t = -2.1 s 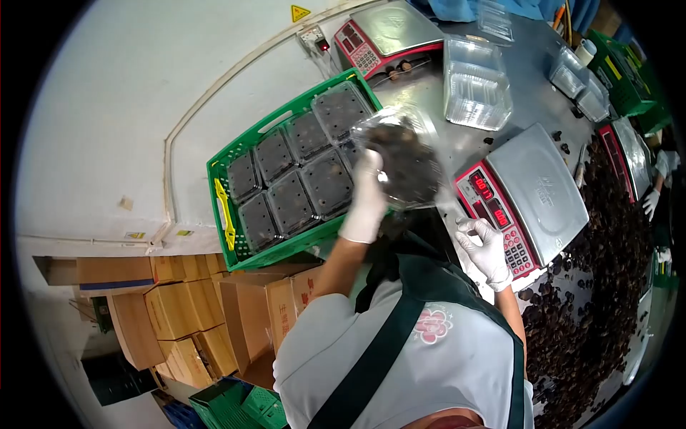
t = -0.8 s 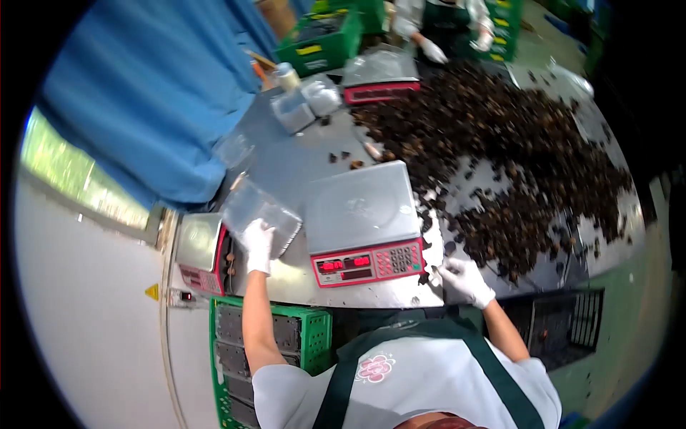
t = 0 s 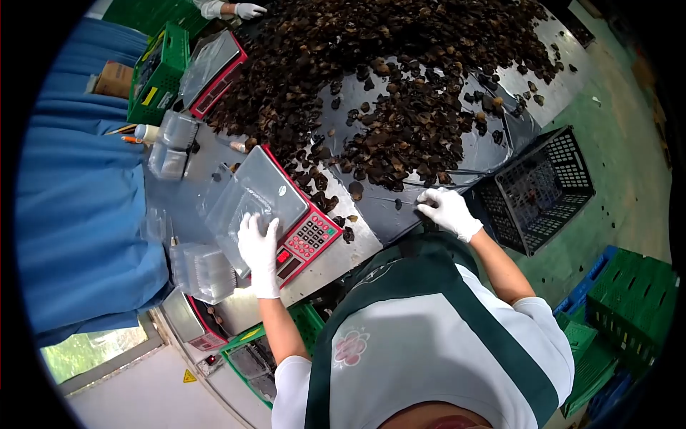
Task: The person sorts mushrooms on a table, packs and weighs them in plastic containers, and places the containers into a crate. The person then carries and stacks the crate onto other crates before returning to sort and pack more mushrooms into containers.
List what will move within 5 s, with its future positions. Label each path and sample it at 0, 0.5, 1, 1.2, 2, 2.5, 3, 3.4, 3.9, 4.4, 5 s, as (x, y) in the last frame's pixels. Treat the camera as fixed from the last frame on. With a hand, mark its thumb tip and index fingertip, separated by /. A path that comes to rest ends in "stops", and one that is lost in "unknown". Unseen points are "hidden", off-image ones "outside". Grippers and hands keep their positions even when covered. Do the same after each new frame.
left hand: (274, 222)/(257, 218) (405, 177)/(380, 138) (386, 128)/(379, 115) (383, 143)/(375, 125) (413, 110)/(407, 105) (382, 128)/(372, 114) (384, 177)/(351, 160) (400, 147)/(369, 128) (447, 141)/(425, 106) (423, 119)/(413, 102) (408, 124)/(402, 112)
right hand: (420, 208)/(422, 201) (436, 174)/(435, 142) (442, 113)/(444, 98) (449, 104)/(446, 92) (464, 112)/(467, 102) (466, 119)/(465, 110) (533, 142)/(537, 137) (495, 196)/(496, 189) (498, 192)/(497, 194) (526, 151)/(527, 154) (494, 97)/(491, 94)

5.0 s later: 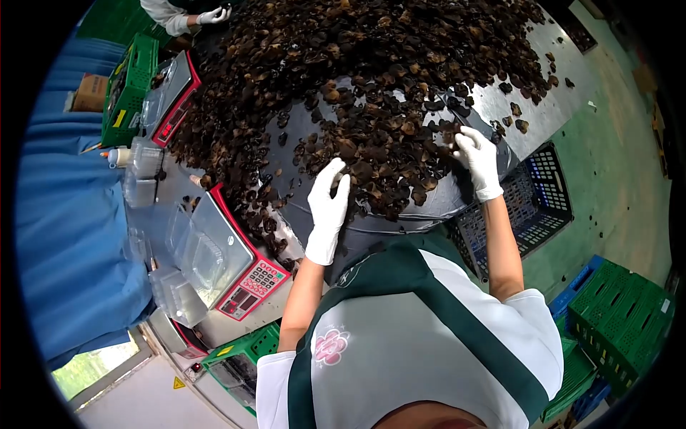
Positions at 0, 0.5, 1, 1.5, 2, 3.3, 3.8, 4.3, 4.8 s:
handful of dark mushrooms: hidden hidden (326, 191) (298, 201) (329, 194) (318, 206) (306, 195) (313, 199) (311, 204)
left hand: (347, 178)/(341, 163) (369, 173)/(361, 157) (322, 190)/(323, 174) (292, 186)/(297, 183) (339, 190)/(337, 187) (305, 196)/(315, 181) (289, 181)/(303, 167) (294, 183)/(303, 169) (291, 189)/(304, 173)
right hand: (458, 136)/(457, 129) (438, 147)/(433, 139) (458, 151)/(460, 143) (360, 153)/(361, 146) (375, 115)/(373, 116) (323, 103)/(316, 89) (315, 107)/(307, 98) (298, 186)/(292, 163) (304, 129)/(300, 126)

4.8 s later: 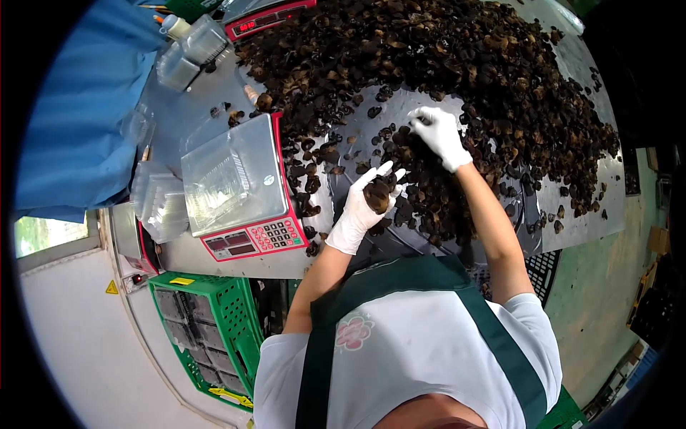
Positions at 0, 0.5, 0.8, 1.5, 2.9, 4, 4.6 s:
handful of dark mushrooms: (378, 193) (319, 191) (222, 186) stops
left hand: (369, 168)/(389, 161) (306, 173)/(319, 163) (214, 174)/(205, 169) (422, 167)/(427, 143) (430, 192)/(439, 197) (427, 189)/(443, 182) (432, 208)/(440, 190)
right hand: (414, 121)/(410, 116) (471, 168)/(471, 159) (465, 156)/(469, 147) (473, 189)/(482, 187) (477, 159)/(480, 154) (469, 188)/(468, 179) (484, 149)/(488, 148)

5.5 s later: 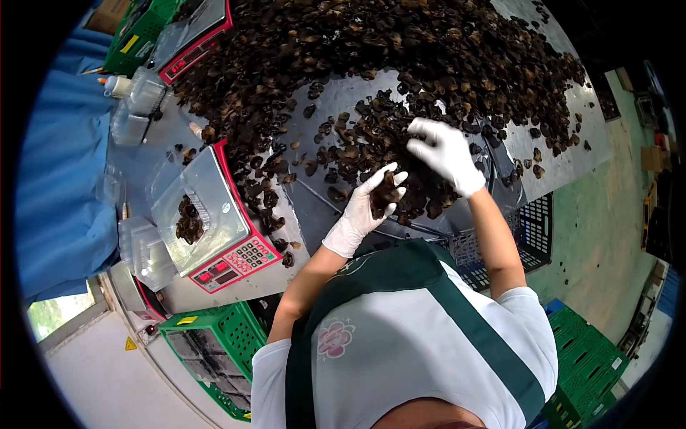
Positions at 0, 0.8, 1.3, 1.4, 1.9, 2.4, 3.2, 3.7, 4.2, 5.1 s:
handful of dark mushrooms: (385, 193) (385, 193) (379, 187) (372, 192) (168, 231) hidden hidden hidden hidden hidden
handful of dark mushrooms: hidden hidden hidden hidden hidden hidden (343, 176) (298, 206) (325, 204) (336, 201)
left hand: (378, 171)/(394, 164) (375, 170)/(392, 171) (365, 167)/(385, 163) (360, 170)/(378, 166) (168, 220)/(158, 216) (330, 200)/(324, 182) (349, 176)/(346, 166) (292, 201)/(294, 187) (322, 188)/(327, 176) (323, 188)/(342, 179)
right hand: (413, 145)/(413, 129) (429, 105)/(427, 92) (402, 174)/(398, 158) (413, 162)/(411, 148) (412, 156)/(411, 146) (366, 210)/(361, 194) (415, 157)/(407, 159) (358, 168)/(350, 163) (389, 153)/(394, 159) (374, 139)/(369, 134)

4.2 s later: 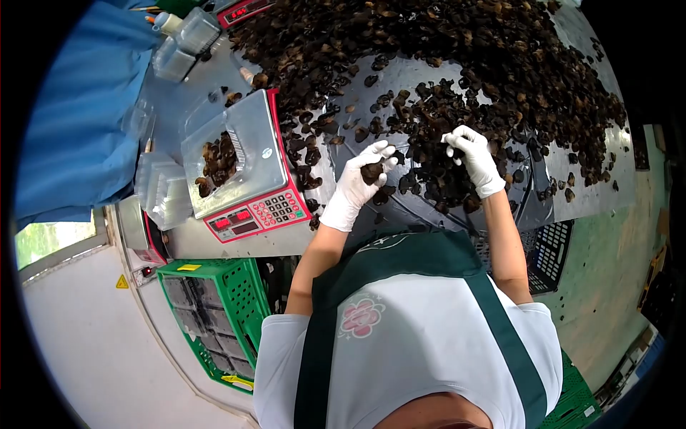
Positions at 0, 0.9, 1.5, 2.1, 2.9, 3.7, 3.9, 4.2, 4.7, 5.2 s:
handful of dark mushrooms: (373, 171) (385, 170) (338, 161) (200, 164) hidden hidden hidden hidden hidden hidden
handful of dark mushrooms: hidden hidden hidden hidden hidden hidden hidden (378, 124) (380, 132) (333, 149)
left hand: (375, 154)/(381, 144) (376, 154)/(395, 151) (323, 139)/(340, 146) (209, 152)/(194, 150) (397, 158)/(400, 135) (390, 136)/(391, 123) (406, 142)/(411, 129) (383, 135)/(384, 118) (385, 137)/(380, 126) (328, 141)/(333, 129)
right hand: (448, 136)/(451, 143) (437, 119)/(433, 113) (432, 134)/(432, 122) (457, 141)/(457, 131) (478, 171)/(483, 162) (482, 156)/(475, 142) (485, 148)/(478, 144) (495, 143)/(476, 139) (412, 140)/(405, 126) (389, 137)/(389, 124)

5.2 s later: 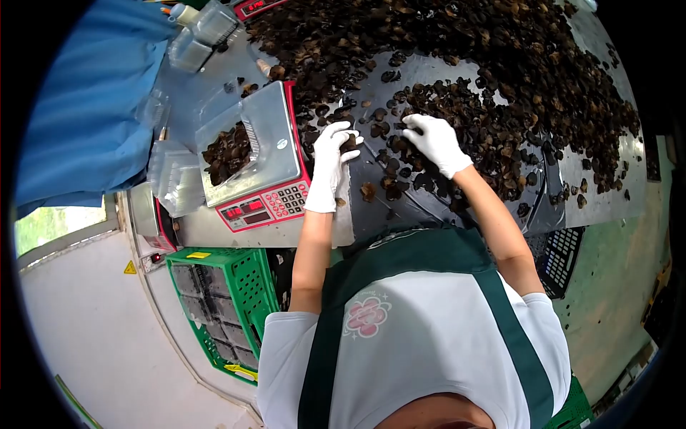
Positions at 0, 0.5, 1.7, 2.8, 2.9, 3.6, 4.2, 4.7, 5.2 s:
handful of dark mushrooms: (348, 143) (368, 145) (384, 186) (406, 182) (419, 180) (198, 167) hidden hidden hidden
left hand: (344, 134)/(348, 123) (376, 149)/(371, 134) (395, 186)/(384, 176) (398, 161)/(413, 163) (412, 165)/(426, 166) (198, 153)/(200, 151) (162, 195)/(165, 188) (210, 182)/(200, 166) (228, 192)/(217, 176)
right hand: (405, 133)/(405, 120) (449, 139)/(452, 120) (460, 169)/(459, 170) (458, 164)/(448, 160) (449, 165)/(442, 156) (460, 158)/(460, 150) (436, 166)/(435, 159) (385, 171)/(385, 162) (344, 130)/(343, 114)

